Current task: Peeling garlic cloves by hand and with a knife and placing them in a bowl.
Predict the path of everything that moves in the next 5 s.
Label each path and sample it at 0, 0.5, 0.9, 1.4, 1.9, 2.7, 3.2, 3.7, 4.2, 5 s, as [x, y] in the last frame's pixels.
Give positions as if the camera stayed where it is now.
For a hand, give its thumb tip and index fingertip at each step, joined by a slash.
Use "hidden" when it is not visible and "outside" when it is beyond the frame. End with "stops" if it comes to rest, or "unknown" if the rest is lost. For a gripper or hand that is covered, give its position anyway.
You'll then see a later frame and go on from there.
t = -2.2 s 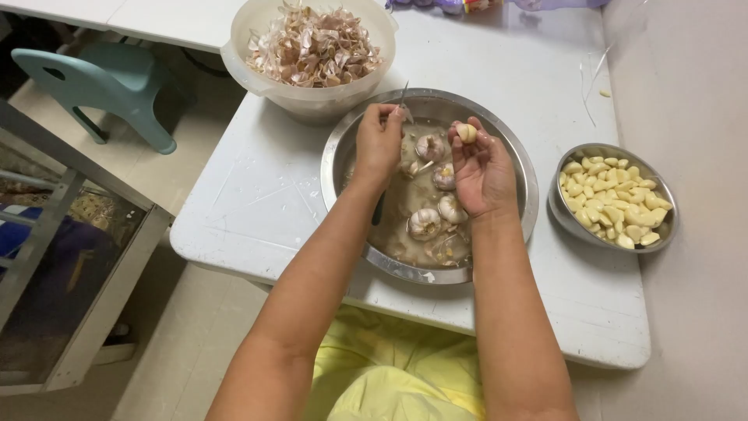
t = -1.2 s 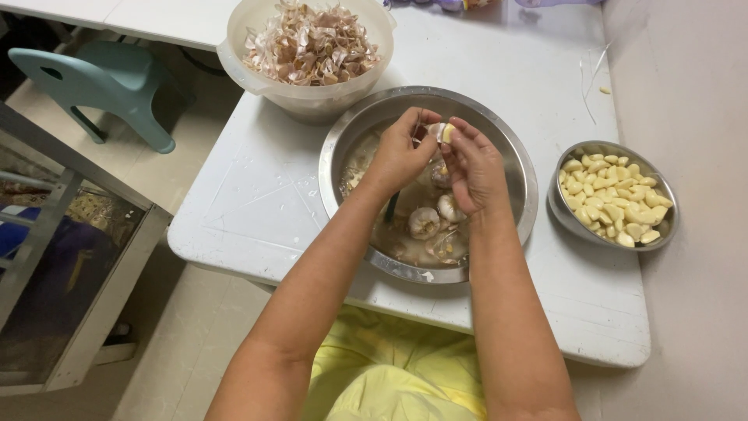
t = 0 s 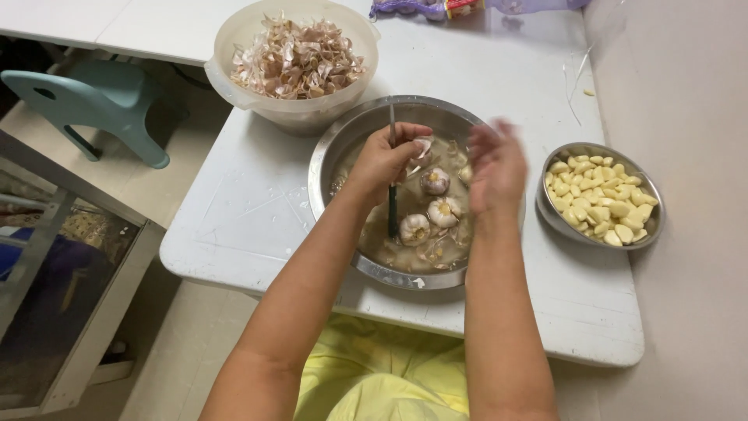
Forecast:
small knife with dark green handle: [393, 166] [391, 171] hidden hidden hidden [407, 176] [402, 176] [404, 173] [404, 174] [391, 176]
small garlic clove: hidden [427, 135] [449, 132] [451, 134] [447, 130] [449, 122] [443, 129] [441, 132] [443, 133] [466, 129]
left hand: [422, 148]/[429, 130] [434, 137]/[430, 119] [426, 140]/[434, 119] [441, 150]/[456, 128] [438, 145]/[454, 131] [430, 145]/[441, 129] [429, 142]/[437, 125] [425, 143]/[433, 124] [426, 143]/[437, 127] [415, 129]/[421, 110]
right hand: [506, 129]/[501, 122] [436, 139]/[428, 133] [458, 135]/[458, 125] [456, 136]/[458, 125] [455, 136]/[459, 125] [450, 133]/[455, 124] [453, 133]/[451, 121] [447, 134]/[450, 126] [447, 132]/[453, 123] [465, 137]/[479, 119]

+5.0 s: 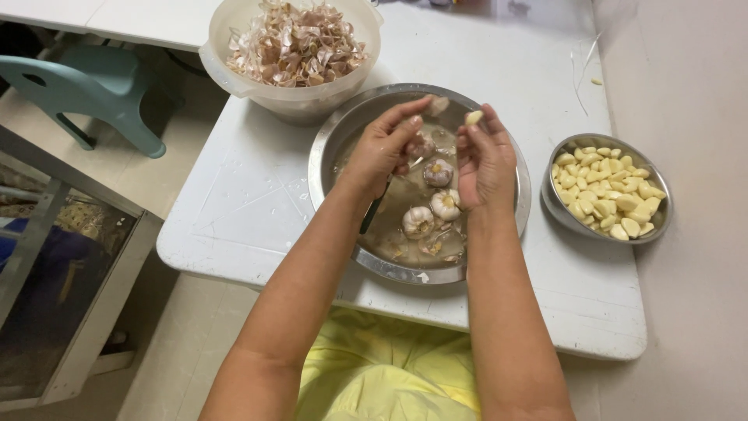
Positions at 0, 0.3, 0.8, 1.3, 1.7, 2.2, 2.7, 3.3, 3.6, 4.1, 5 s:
small knife with dark green handle: [394, 167] [386, 166] [377, 165] [384, 167] [391, 168] [389, 170] [392, 168] [392, 161] [396, 169] [402, 166] [415, 162]
cluster of thin garlic cloves: hidden hidden hidden [425, 129] [430, 131] [446, 131] [432, 137] [427, 127] [449, 122] [458, 117] [449, 119]
left hand: [420, 118]/[426, 98] [395, 112]/[399, 96] [384, 111]/[383, 99] [412, 113]/[413, 118] [429, 136]/[428, 140] [431, 149]/[428, 148] [429, 145]/[424, 145] [429, 136]/[428, 126] [415, 141]/[418, 135] [438, 133]/[449, 120] [438, 136]/[443, 122]
right hand: [471, 126]/[485, 108] [616, 190]/[592, 172] [406, 183]/[396, 174] [427, 132]/[426, 118] [436, 127]/[434, 117] [456, 126]/[462, 112] [437, 125]/[439, 116] [425, 129]/[427, 122] [451, 126]/[451, 120] [461, 124]/[459, 116] [447, 125]/[451, 118]

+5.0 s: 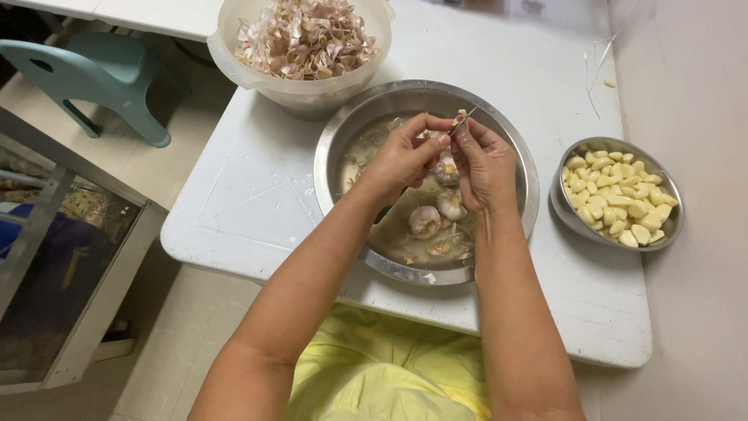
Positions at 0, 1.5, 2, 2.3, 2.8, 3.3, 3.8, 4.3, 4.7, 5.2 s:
small knife with dark green handle: [423, 161] [428, 156] [428, 156] [430, 158] [414, 147] [422, 148] [419, 144] [411, 140] stops
cluster of thin garlic cloves: [459, 119] [458, 123] [453, 122] [457, 122] [465, 122] [456, 127] [448, 128] [435, 132] [435, 141] [437, 140]
left hand: [448, 136]/[454, 122] [450, 133]/[451, 119] [447, 127]/[448, 118] [454, 131]/[454, 121] [428, 114]/[425, 97] [457, 134]/[454, 114] [450, 133]/[449, 126] [434, 134]/[438, 128] [433, 138]/[435, 134] [430, 137]/[434, 135]
right hand: [458, 125]/[461, 118] [452, 122]/[463, 111] [464, 123]/[473, 121] [463, 122]/[467, 116] [471, 131]/[478, 116] [462, 126]/[466, 116] [450, 131]/[454, 118] [435, 132]/[439, 120] [436, 141]/[439, 130] [438, 139]/[441, 130]

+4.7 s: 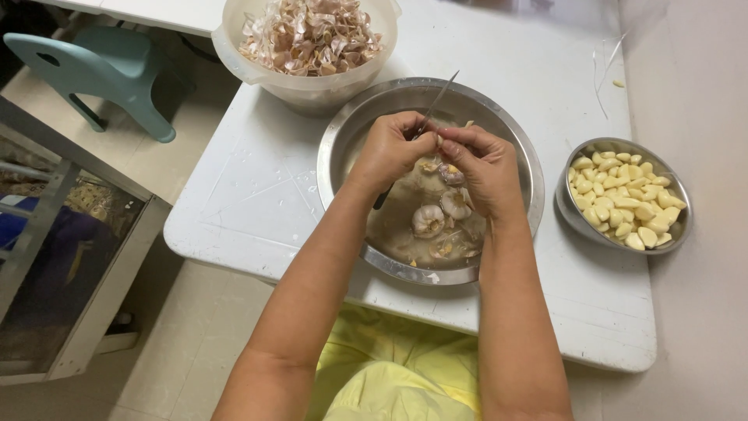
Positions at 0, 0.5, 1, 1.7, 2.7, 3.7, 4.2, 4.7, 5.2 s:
right hand: [440, 139]/[443, 129] [442, 137]/[445, 129] [456, 130]/[456, 127] [449, 130]/[449, 122] [453, 132]/[459, 119] [447, 131]/[453, 120] [441, 134]/[447, 124] stops

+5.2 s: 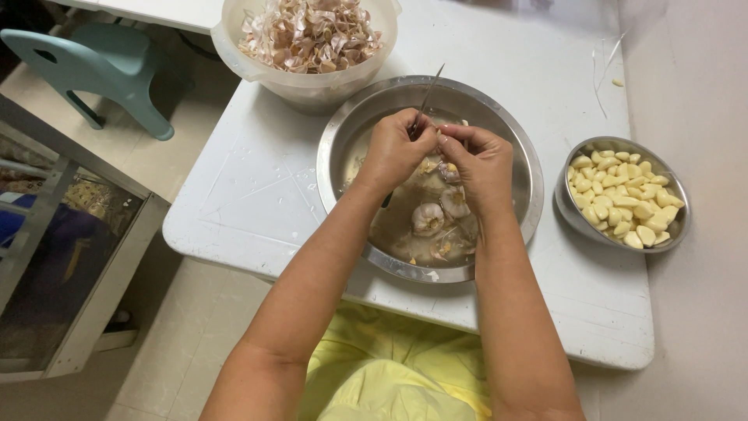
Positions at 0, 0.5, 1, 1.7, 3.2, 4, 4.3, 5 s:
cluster of thin garlic cloves: [438, 132] [440, 128] [437, 134] [439, 131] [456, 142] [444, 131] [444, 135] hidden
left hand: [433, 133]/[434, 134] [433, 131]/[436, 132] [434, 128]/[435, 133] [429, 127]/[433, 132] [427, 131]/[433, 124] [434, 129]/[430, 125] [439, 130]/[436, 130] [318, 17]/[322, 7]
right hand: [437, 136]/[443, 126] [444, 133]/[444, 119] [444, 136]/[439, 122] [441, 129]/[440, 117] [481, 122]/[456, 113] [448, 137]/[458, 106] [450, 135]/[462, 103] [621, 172]/[619, 144]

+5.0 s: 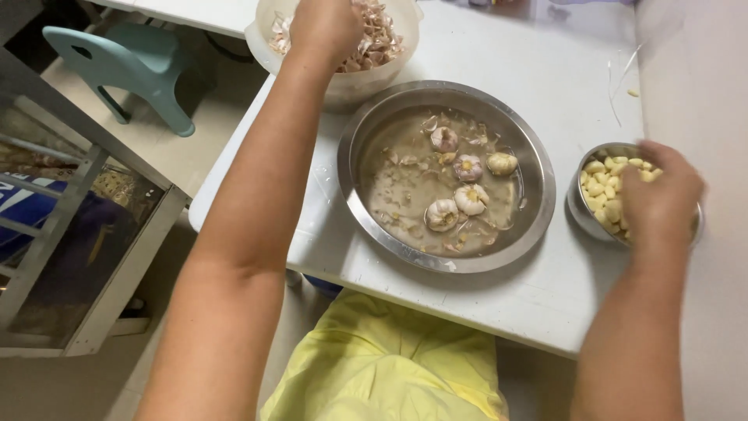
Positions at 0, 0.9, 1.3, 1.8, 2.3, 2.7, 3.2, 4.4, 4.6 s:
small knife with dark green handle: hidden [432, 74] [447, 138] [454, 142] [449, 145] [449, 149] [438, 139] [458, 154] [446, 139]
pinkish garlic clove: hidden [461, 129] [486, 104] [485, 115] [474, 119] [476, 118] [491, 128] stops
left hand: [347, 16]/[352, 6] [474, 46]/[455, 47] [475, 122]/[482, 96] [480, 128]/[490, 104] [476, 125]/[478, 118] [473, 116]/[474, 115] [457, 102]/[455, 98] [482, 126]/[496, 108] [464, 107]/[476, 81]
right hand: [636, 173]/[635, 146] [463, 139]/[462, 120] [484, 107]/[490, 92] [485, 117]/[485, 105] [474, 121]/[477, 108] [484, 123]/[482, 108] [497, 123]/[492, 113] [498, 123]/[498, 112] [494, 125]/[501, 107]

